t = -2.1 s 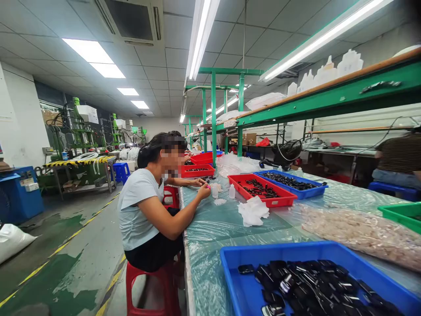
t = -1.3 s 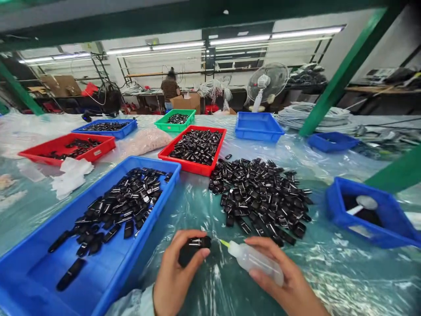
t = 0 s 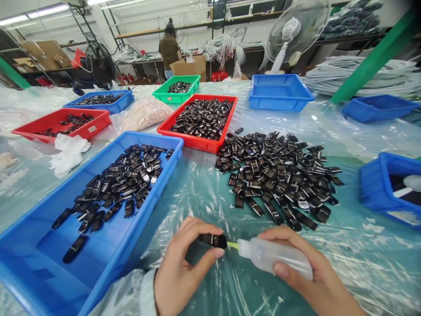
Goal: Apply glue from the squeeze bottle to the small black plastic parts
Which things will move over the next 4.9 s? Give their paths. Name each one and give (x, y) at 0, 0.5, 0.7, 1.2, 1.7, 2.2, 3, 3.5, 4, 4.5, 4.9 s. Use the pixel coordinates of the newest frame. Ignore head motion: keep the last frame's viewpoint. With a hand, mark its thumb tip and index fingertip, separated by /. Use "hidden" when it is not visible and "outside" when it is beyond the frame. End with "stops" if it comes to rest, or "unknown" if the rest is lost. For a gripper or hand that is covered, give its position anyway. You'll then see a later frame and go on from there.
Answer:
translucent squeeze glue bottle with yellow-green nozzle: (275, 257) (274, 254) (274, 254) (273, 254) (274, 252) (274, 252) (272, 251) (277, 247) (265, 227) stops
small black plastic part: (213, 240) (213, 240) (214, 239) (213, 237) (215, 235) (214, 232) (214, 235) (204, 223) (202, 226) (206, 234) (211, 242)
left hand: (221, 244)/(223, 234) (224, 245)/(223, 235) (222, 244)/(223, 233) (220, 243)/(221, 226) (215, 237)/(224, 227) (210, 234)/(213, 220) (210, 237)/(218, 230) (202, 226)/(208, 215) (204, 229)/(211, 214) (211, 237)/(219, 221) (214, 246)/(224, 230)
right hand: (272, 255)/(260, 240) (268, 249)/(257, 240) (266, 248)/(257, 240) (267, 251)/(258, 240) (267, 250)/(261, 238) (265, 249)/(261, 237) (266, 248)/(260, 238) (267, 248)/(261, 234) (264, 234)/(269, 212) (234, 250)/(224, 245) (242, 261)/(235, 271)

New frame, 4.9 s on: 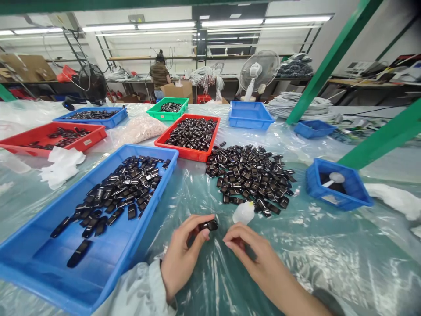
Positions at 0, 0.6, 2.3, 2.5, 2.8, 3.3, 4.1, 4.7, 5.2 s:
translucent squeeze glue bottle with yellow-green nozzle: (243, 213) (243, 213) (243, 215) (243, 214) (241, 214) (249, 221) (265, 225) (264, 230) (273, 242)
small black plastic part: (207, 226) (218, 239) hidden hidden hidden hidden hidden hidden hidden
small black plastic part: hidden hidden hidden hidden hidden hidden (222, 220) (214, 241) (220, 225)
left hand: (210, 227)/(216, 217) (219, 240)/(228, 230) unknown
right hand: (230, 236)/(226, 245) (233, 236)/(231, 243) (245, 228)/(244, 203) (245, 228)/(244, 205) (246, 224)/(241, 205) (249, 230)/(244, 219) (262, 233)/(254, 220) (262, 236)/(255, 219) (274, 246)/(263, 228)

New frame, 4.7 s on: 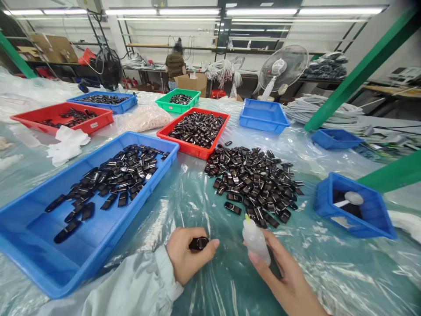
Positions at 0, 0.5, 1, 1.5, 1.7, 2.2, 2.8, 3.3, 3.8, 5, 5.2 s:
translucent squeeze glue bottle with yellow-green nozzle: (255, 241) (262, 258) (261, 262) (265, 265) (265, 266) (263, 263) (265, 265) (268, 267) (271, 271) (267, 267) (267, 268)
small black plastic part: (199, 243) (207, 229) (210, 232) (213, 245) (214, 250) (212, 251) (212, 249) (214, 257) (213, 261) (210, 259) (210, 257)
left hand: (217, 240)/(197, 254) (211, 230)/(219, 223) (213, 235)/(222, 227) (223, 257)/(227, 237) (224, 262)/(228, 244) (224, 263)/(221, 245) (222, 261)/(223, 243) (225, 273)/(228, 250) (226, 280)/(227, 254) (224, 275)/(224, 252) (223, 272)/(223, 249)
right hand: (252, 248)/(247, 227) (263, 262)/(254, 240) (260, 266)/(250, 246) (260, 264)/(251, 249) (257, 263)/(252, 249) (256, 262)/(247, 247) (261, 260)/(249, 249) (260, 270)/(252, 252) (264, 289)/(252, 253) (263, 281)/(252, 251) (261, 276)/(252, 252)

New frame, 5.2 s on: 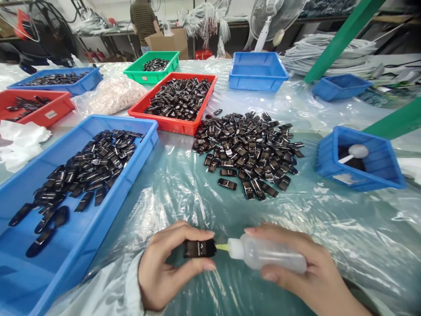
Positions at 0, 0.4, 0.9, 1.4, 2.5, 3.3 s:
translucent squeeze glue bottle with yellow-green nozzle: (266, 253) (266, 253) (268, 251) (269, 244) (264, 241) (258, 214)
small black plastic part: (200, 248) (200, 247) (203, 242) (204, 228) (204, 230) (186, 211)
left hand: (216, 262)/(215, 237) (214, 259)/(214, 236) (209, 249)/(217, 230) (200, 233)/(212, 214) (199, 234)/(208, 218) (188, 216)/(194, 199)
right hand: (260, 265)/(248, 236) (254, 261)/(249, 236) (255, 261)/(248, 233) (255, 250)/(251, 225) (254, 246)/(249, 224) (251, 220)/(249, 201)

